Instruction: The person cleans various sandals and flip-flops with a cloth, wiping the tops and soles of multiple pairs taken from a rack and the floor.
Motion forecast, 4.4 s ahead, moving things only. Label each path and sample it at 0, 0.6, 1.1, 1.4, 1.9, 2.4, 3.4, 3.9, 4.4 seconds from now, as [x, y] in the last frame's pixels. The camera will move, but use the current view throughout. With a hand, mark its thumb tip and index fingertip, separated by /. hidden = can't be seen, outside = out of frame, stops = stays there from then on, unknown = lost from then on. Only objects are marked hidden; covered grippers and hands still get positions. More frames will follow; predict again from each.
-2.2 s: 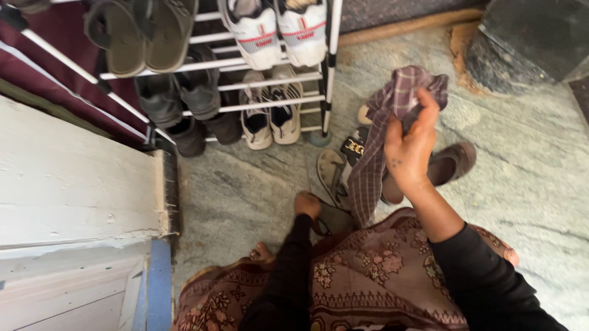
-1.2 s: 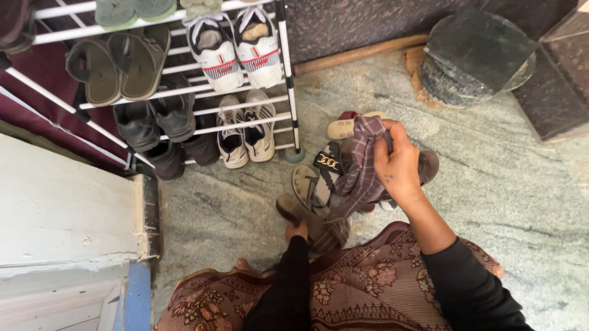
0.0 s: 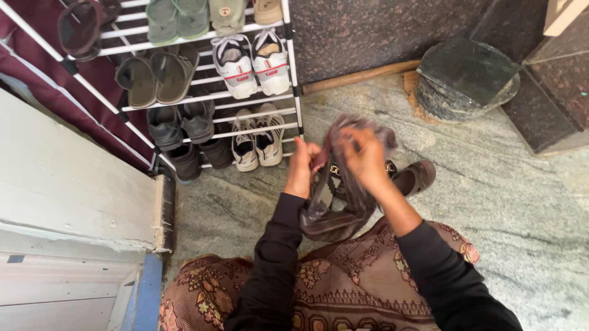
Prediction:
maroon checked cloth: [348, 188] [354, 177] [336, 191] [336, 207] [360, 193] [332, 187] [321, 220] [333, 137] [318, 167]
maroon flip-flop with gold buckle: [320, 179] [325, 173] [297, 170] [293, 173] [329, 171] [313, 152] [286, 164] [303, 155] [271, 154]
left hand: [294, 139]/[315, 161] [297, 146]/[307, 175] [268, 143]/[286, 166] [297, 144]/[305, 162] [304, 145]/[315, 150] [295, 143]/[315, 142] [318, 147]/[321, 157] [333, 152]/[327, 152] [284, 142]/[286, 140]
right hand: [340, 142]/[340, 131] [364, 125]/[366, 116] [327, 155]/[329, 152] [315, 174]/[325, 151] [378, 120]/[385, 109] [321, 161]/[316, 140] [310, 200]/[306, 159] [330, 165]/[331, 153] [339, 159]/[326, 136]

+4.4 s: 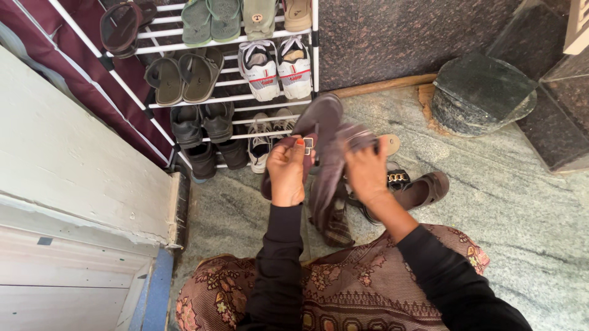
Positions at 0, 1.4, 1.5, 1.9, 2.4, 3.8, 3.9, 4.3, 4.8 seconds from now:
maroon checked cloth: [331, 170] [353, 165] [367, 164] [359, 176] [347, 191] [340, 188] [337, 188] [340, 191] [343, 190]
maroon flip-flop with gold buckle: [306, 143] [325, 152] [330, 152] [327, 140] [337, 151] [315, 147] [322, 147] stops
left hand: [302, 142]/[303, 140] [315, 145]/[333, 145] [313, 146]/[330, 143] [315, 142]/[331, 143] [336, 155]/[329, 169] [312, 145]/[319, 136] [321, 149]/[329, 141] [324, 157]/[319, 146] [330, 153]/[330, 153]
right hand: [353, 163]/[341, 140] [359, 144]/[360, 131] [377, 133]/[375, 122] [368, 144]/[364, 134] [339, 166]/[334, 151] [357, 172]/[342, 147] [357, 174]/[339, 149] stops

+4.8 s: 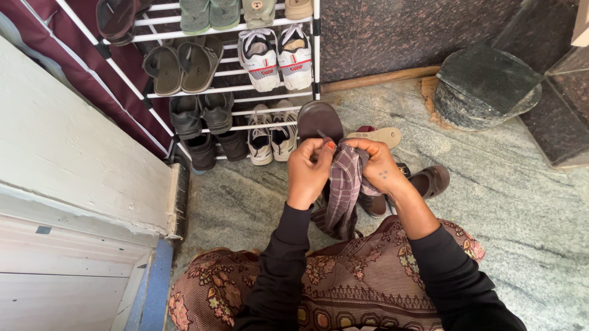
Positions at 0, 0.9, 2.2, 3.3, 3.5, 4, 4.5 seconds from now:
maroon checked cloth: [344, 184] [345, 185] [344, 185] [294, 197] [299, 192] [360, 152] [355, 156]
maroon flip-flop with gold buckle: [322, 143] [322, 141] [321, 143] [330, 138] [348, 143] [362, 147] [344, 148]
left hand: [331, 146]/[331, 146] [332, 155]/[333, 152] [329, 152]/[332, 150] [334, 149]/[333, 137] [347, 153]/[344, 141] [335, 144]/[318, 122] [337, 143]/[333, 142]
right hand: [359, 166]/[342, 146] [350, 164]/[342, 149] [353, 166]/[341, 149] [311, 207]/[309, 182] [320, 181]/[319, 169] [334, 178]/[350, 139] [328, 164]/[353, 132]

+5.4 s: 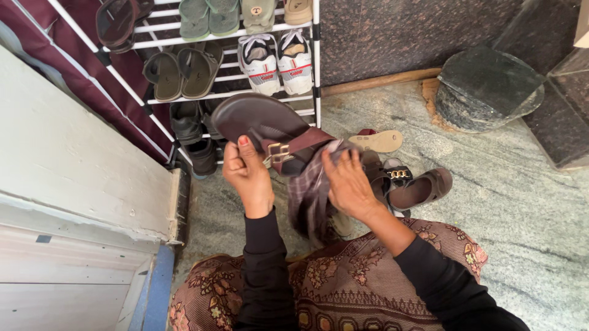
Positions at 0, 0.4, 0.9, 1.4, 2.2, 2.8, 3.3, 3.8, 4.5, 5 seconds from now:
maroon checked cloth: [311, 188] [333, 184] [354, 182] [352, 178] [350, 174] [372, 182] [355, 182] [366, 176] [362, 191] [376, 170]
maroon flip-flop with gold buckle: [274, 138] [321, 165] [332, 171] [329, 182] [330, 185] [342, 166] [330, 171] [337, 163] [352, 148] [339, 150]
left hand: [245, 138]/[255, 150] [317, 154]/[318, 146] [319, 153]/[324, 143] [320, 158]/[323, 147] [332, 156]/[329, 149] [320, 166]/[318, 154] [318, 160]/[322, 155] [308, 156]/[313, 147] [323, 154]/[321, 156] [322, 152]/[320, 152]
right hand: [332, 189]/[325, 151] [336, 169]/[369, 130] [350, 152]/[365, 122] [344, 156]/[369, 116] [340, 158]/[370, 118] [399, 129]/[396, 128] [352, 151]/[380, 123] [380, 134]/[389, 122] [362, 141]/[363, 133] [388, 138]/[380, 134]

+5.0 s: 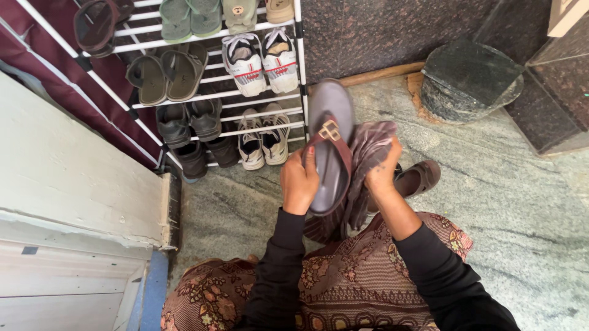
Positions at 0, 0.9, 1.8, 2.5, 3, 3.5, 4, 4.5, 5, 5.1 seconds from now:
maroon checked cloth: [366, 165] [341, 175] [372, 163] [320, 197] [314, 201] [361, 164] [365, 174] [377, 171] [355, 170] [347, 169]
maroon flip-flop with gold buckle: [329, 147] [335, 133] [341, 122] [249, 126] [266, 120] [318, 129] [362, 135] [354, 146] [340, 135] [337, 132]
left hand: [312, 149]/[310, 150] [328, 163]/[318, 143] [355, 161]/[332, 143] [259, 142]/[278, 135] [281, 147]/[297, 138] [326, 157]/[316, 141] [352, 180]/[331, 151] [335, 181]/[313, 149] [335, 172]/[310, 149] [333, 167]/[308, 148]
right hand: [376, 133]/[368, 130] [322, 170]/[332, 133] [380, 125]/[355, 116] [311, 195]/[302, 175] [306, 205]/[307, 154] [391, 135]/[381, 115] [377, 134]/[378, 126] [409, 125]/[401, 112] [369, 135]/[358, 134] [361, 136]/[352, 129]

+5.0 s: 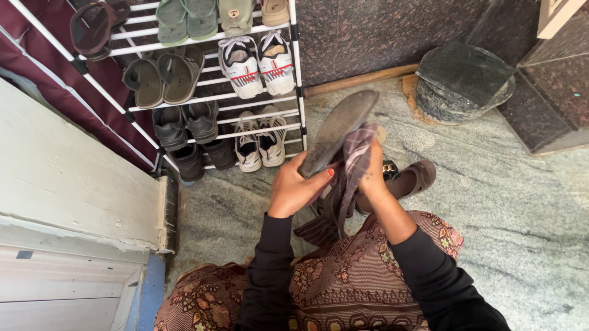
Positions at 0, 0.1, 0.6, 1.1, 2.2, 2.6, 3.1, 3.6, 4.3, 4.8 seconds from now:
maroon checked cloth: [352, 170] [343, 170] [339, 174] [350, 171] [321, 185] [346, 166] [362, 144] [314, 171] [333, 152] [331, 141]
maroon flip-flop with gold buckle: [336, 136] [333, 133] [322, 132] [329, 135] [260, 132] [315, 141] [337, 158] [289, 133] [321, 143] [325, 151]
left hand: [331, 173]/[306, 150] [329, 168]/[304, 149] [322, 154]/[324, 152] [321, 157]/[333, 165] [263, 146]/[281, 151] [310, 150]/[320, 158] [335, 162]/[332, 164] [287, 150]/[307, 153] [316, 158]/[332, 168] [326, 170]/[320, 180]
right hand: [365, 135]/[354, 135] [357, 137]/[348, 130] [330, 162]/[341, 133] [353, 138]/[348, 140] [321, 172]/[317, 163] [348, 151]/[345, 140] [363, 137]/[346, 137] [314, 184]/[314, 178] [339, 152]/[339, 142] [325, 167]/[323, 165]

